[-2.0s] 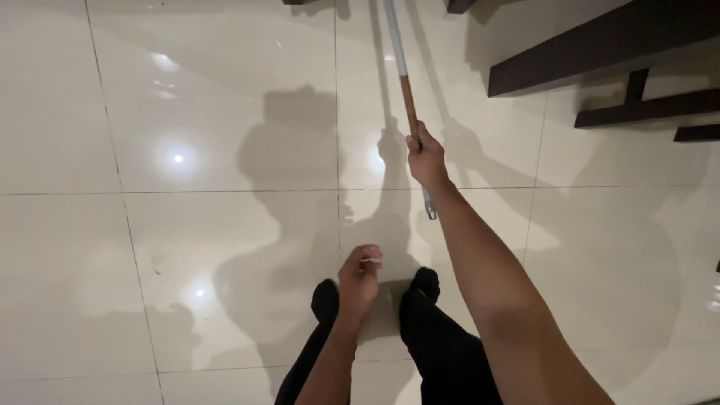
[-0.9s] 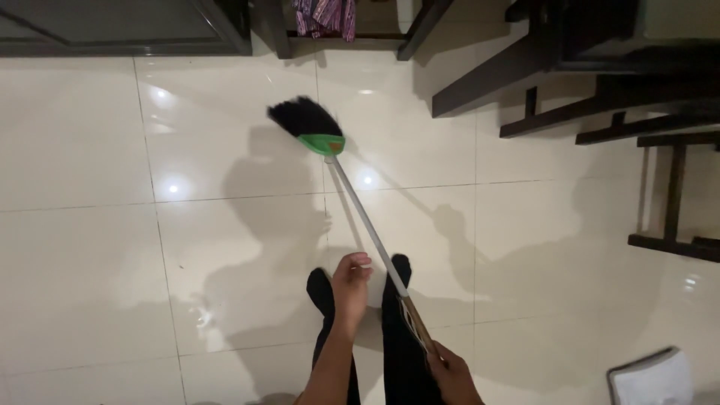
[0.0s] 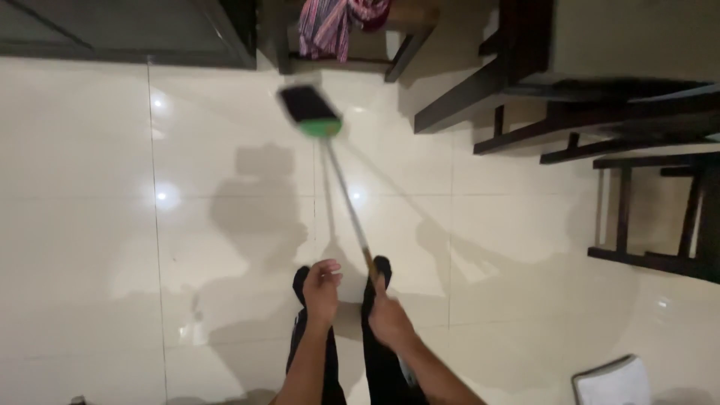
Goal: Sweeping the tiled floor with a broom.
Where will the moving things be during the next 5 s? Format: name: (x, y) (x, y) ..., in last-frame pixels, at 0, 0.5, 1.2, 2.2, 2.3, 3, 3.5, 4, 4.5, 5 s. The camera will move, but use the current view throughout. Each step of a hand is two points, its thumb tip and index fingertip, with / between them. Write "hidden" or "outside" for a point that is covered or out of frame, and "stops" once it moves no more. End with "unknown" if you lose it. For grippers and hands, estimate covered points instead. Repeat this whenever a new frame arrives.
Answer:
broom with green head and black bristles: (343, 189) (357, 236) (413, 229) (370, 256) (383, 236) (173, 358) (157, 277) (196, 154) (152, 128) (93, 282)
left hand: (329, 270)/(333, 264) (329, 275)/(334, 266) (289, 332)/(297, 320) (183, 364)/(191, 343) (174, 370)/(182, 351) (123, 400)/(127, 381) (103, 396)/(109, 376) (68, 374)/(75, 355) (109, 354)/(112, 338) (105, 371)/(105, 354)
right hand: (375, 305)/(384, 272) (413, 378)/(406, 337) (427, 290)/(423, 251) (430, 348)/(431, 351) (410, 314)/(413, 321) (265, 387)/(273, 384) (248, 345)/(252, 350) (216, 201)/(223, 208) (191, 185)/(195, 149) (188, 270)/(199, 272)

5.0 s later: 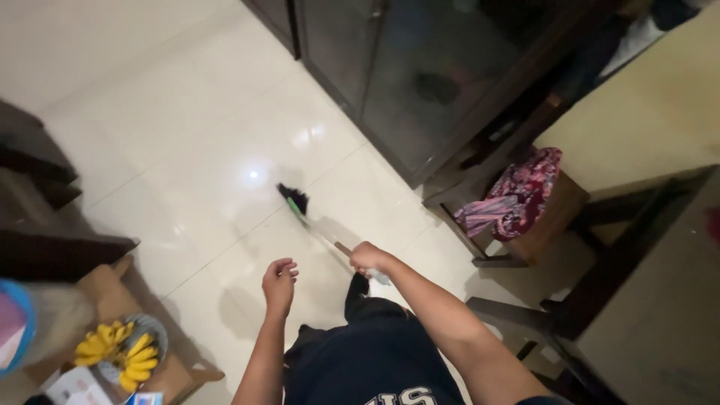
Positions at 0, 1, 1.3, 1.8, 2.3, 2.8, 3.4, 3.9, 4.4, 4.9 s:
broom with green head and black bristles: (321, 232) (368, 318) (293, 318) (224, 265) (176, 295) (177, 333) (171, 246) (195, 253) (287, 338) (249, 299)
left hand: (287, 266)/(291, 260) (217, 355)/(222, 345) (208, 367)/(212, 357) outside/(178, 394) (172, 386)/(171, 377) (195, 359)/(193, 351) (229, 377)/(224, 371) (289, 366)/(280, 362) (314, 365)/(306, 364) (309, 326)/(301, 329)
right hand: (353, 264)/(354, 269) (389, 348)/(391, 358) (330, 328)/(335, 329) (251, 287)/(257, 286) (253, 276)/(260, 276) (227, 291)/(233, 291) (211, 212)/(218, 213) (247, 205)/(251, 203) (286, 269)/(290, 265) (239, 245)/(243, 241)

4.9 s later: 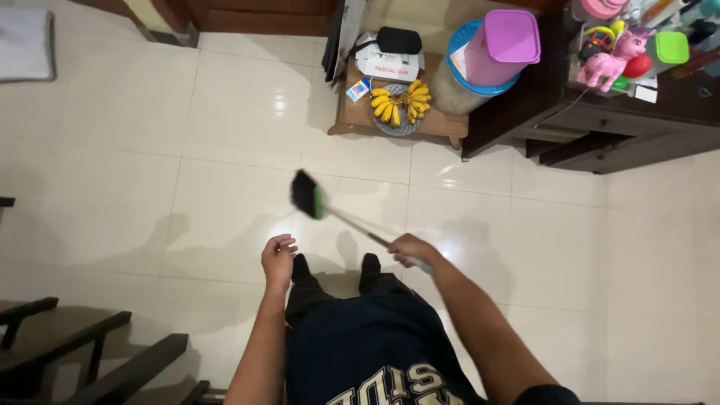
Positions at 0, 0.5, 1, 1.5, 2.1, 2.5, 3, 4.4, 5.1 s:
broom with green head and black bristles: (347, 220) (463, 224) (427, 209) (347, 221) (446, 197) (496, 231) (429, 177) (499, 237) (338, 242)
left hand: (285, 244)/(290, 236) (314, 240)/(318, 233) (324, 234)/(330, 227) (317, 240)/(321, 235) (333, 226)/(339, 221) (346, 213)/(352, 209) (334, 206)/(340, 200) (378, 211)/(386, 210) (333, 229)/(340, 226)
right hand: (389, 249)/(390, 254) (489, 261)/(491, 265) (468, 265)/(468, 267) (382, 254)/(384, 258) (460, 237)/(463, 242) (490, 270)/(490, 274) (441, 229)/(439, 230) (489, 287)/(486, 289) (362, 289)/(357, 285)

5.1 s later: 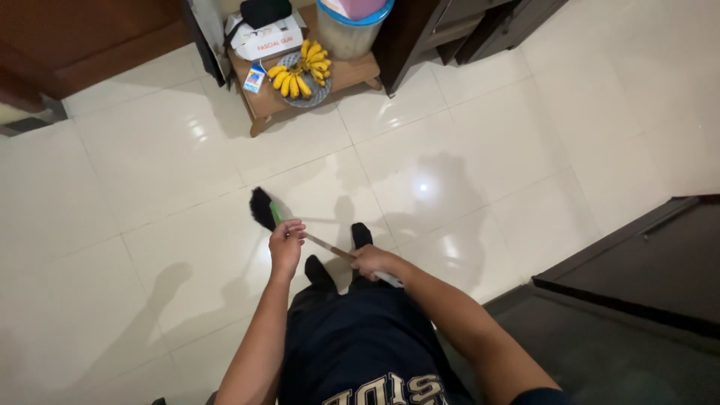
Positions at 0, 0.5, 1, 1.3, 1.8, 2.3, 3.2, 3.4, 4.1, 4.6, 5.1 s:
broom with green head and black bristles: (308, 236) (395, 215) (427, 193) (359, 218) (322, 257) (461, 209) (372, 276) (397, 264) (518, 200) (407, 238) (381, 250)
left hand: (294, 228)/(300, 222) (284, 239)/(291, 232) (286, 236)/(293, 229) (288, 238)/(295, 232) (296, 251)/(300, 243) (341, 254)/(345, 246) (356, 264)/(359, 256) (355, 260)/(358, 252) (370, 248)/(374, 242) (375, 246)/(379, 239) (358, 261)/(360, 253)
right hand: (351, 266)/(346, 264) (432, 252)/(429, 247) (447, 248)/(448, 249) (406, 274)/(407, 273) (367, 279)/(370, 282) (495, 250)/(496, 249) (426, 289)/(419, 287) (449, 284)/(448, 284) (524, 245)/(529, 223) (454, 271)/(450, 271) (420, 268)/(424, 272)

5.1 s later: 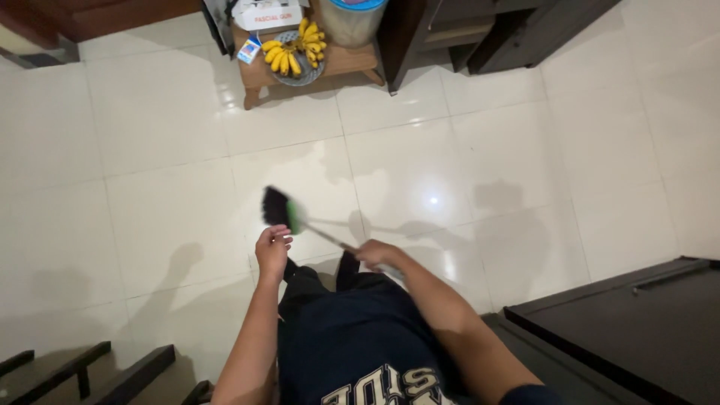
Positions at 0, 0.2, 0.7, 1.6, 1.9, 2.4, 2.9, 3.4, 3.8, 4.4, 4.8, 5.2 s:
broom with green head and black bristles: (321, 233) (364, 217) (470, 200) (271, 141) (258, 113) (366, 119) (403, 123) (300, 99) (343, 89) (461, 123) (395, 104) (320, 93)
left hand: (279, 233)/(285, 227) (285, 232)/(290, 224) (285, 214)/(291, 206) (243, 154)/(249, 147) (226, 148)/(233, 142) (251, 125)/(258, 120) (280, 112)/(288, 108) (280, 111)/(287, 106) (275, 120)/(282, 114) (298, 99)/(305, 97) (292, 103)/(299, 100) (290, 112)/(296, 107)
right hand: (356, 259)/(361, 264) (403, 250)/(403, 254) (471, 241)/(475, 247) (309, 177)/(308, 179) (290, 145)/(290, 147) (389, 156)/(390, 161) (409, 172)/(409, 178) (335, 139)/(338, 144) (366, 124)/(366, 131) (454, 155)/(455, 165) (418, 152)/(416, 157) (352, 128)/(355, 134)

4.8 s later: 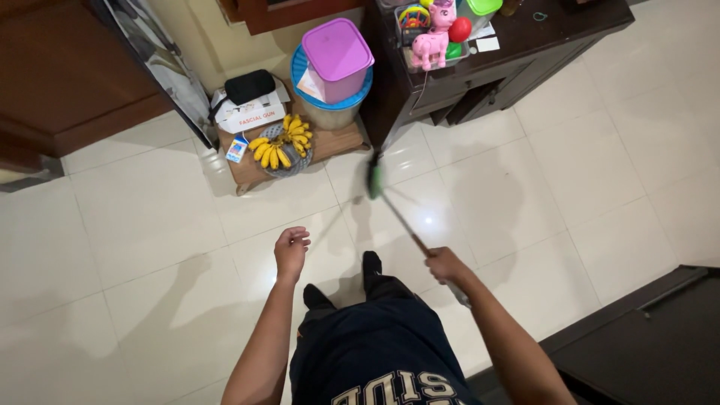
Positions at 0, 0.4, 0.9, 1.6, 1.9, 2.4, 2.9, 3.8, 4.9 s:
broom with green head and black bristles: (397, 214) (323, 214) (375, 208) (382, 211) (348, 228) (332, 289) (361, 370) (298, 250) (324, 340)
left hand: (298, 236)/(304, 229) (297, 245)/(302, 238) (306, 254)/(310, 247) (326, 254)/(329, 247) (308, 286)/(309, 275) (316, 389)/(313, 379) outside outside (382, 404)/(372, 400)
right hand: (428, 261)/(426, 264) (358, 244)/(362, 249) (419, 235)/(419, 238) (429, 253)/(427, 243) (397, 254)/(385, 240) (382, 286)/(377, 281) (401, 325)/(400, 324) (329, 246)/(330, 239) (353, 291)/(349, 292)

